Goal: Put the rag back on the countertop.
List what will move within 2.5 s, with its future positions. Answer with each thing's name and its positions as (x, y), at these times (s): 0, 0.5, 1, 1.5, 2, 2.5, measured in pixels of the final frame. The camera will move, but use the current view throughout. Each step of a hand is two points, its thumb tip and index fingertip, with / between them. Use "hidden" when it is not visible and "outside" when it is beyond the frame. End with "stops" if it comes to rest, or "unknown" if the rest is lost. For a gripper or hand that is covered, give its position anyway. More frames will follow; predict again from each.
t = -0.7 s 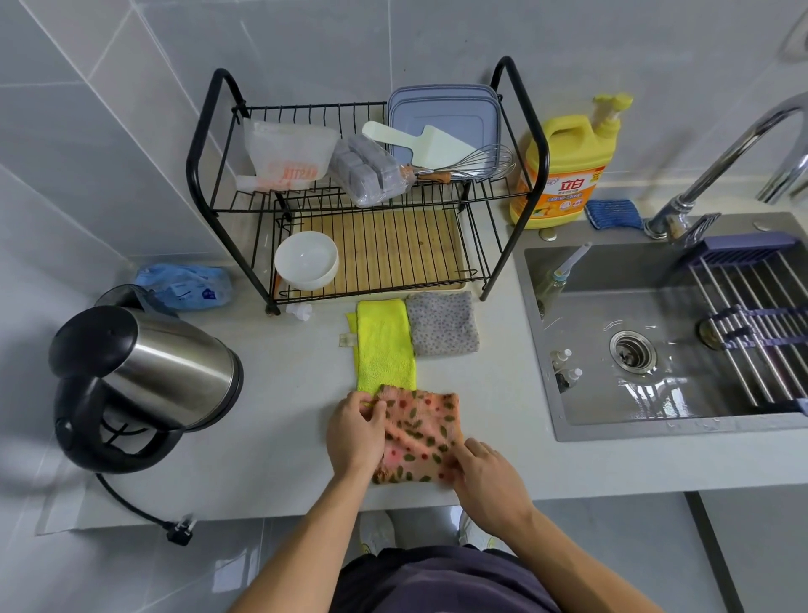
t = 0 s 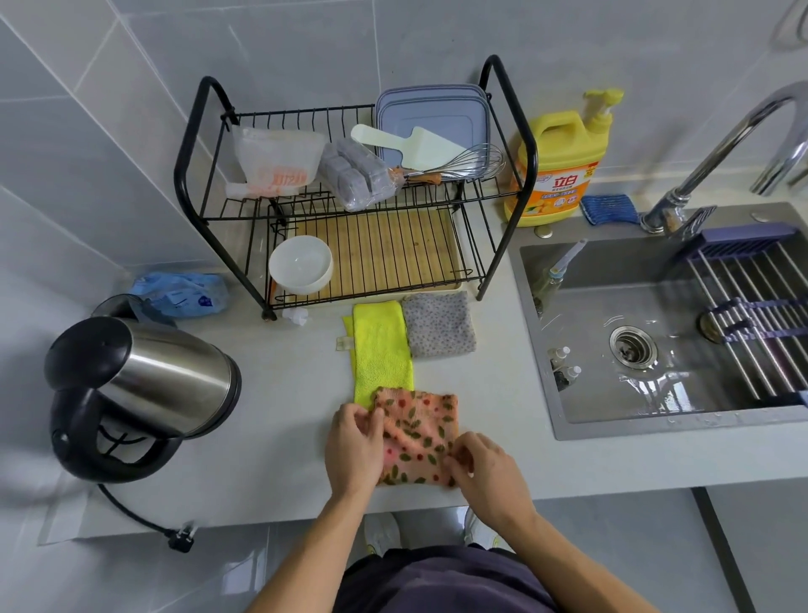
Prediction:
pink floral rag: (415, 437) (424, 435) (439, 440) (454, 427) (458, 417) (449, 392)
left hand: (383, 412)/(372, 422) (383, 442)/(375, 440) (413, 461)/(407, 454) (424, 459)/(430, 420) (422, 381)/(419, 380) (441, 436)/(440, 392)
right hand: (448, 453)/(454, 448) (461, 422)/(472, 428) (476, 454)/(492, 452) (496, 454)/(482, 417) (499, 379)/(496, 379) (476, 428)/(474, 394)

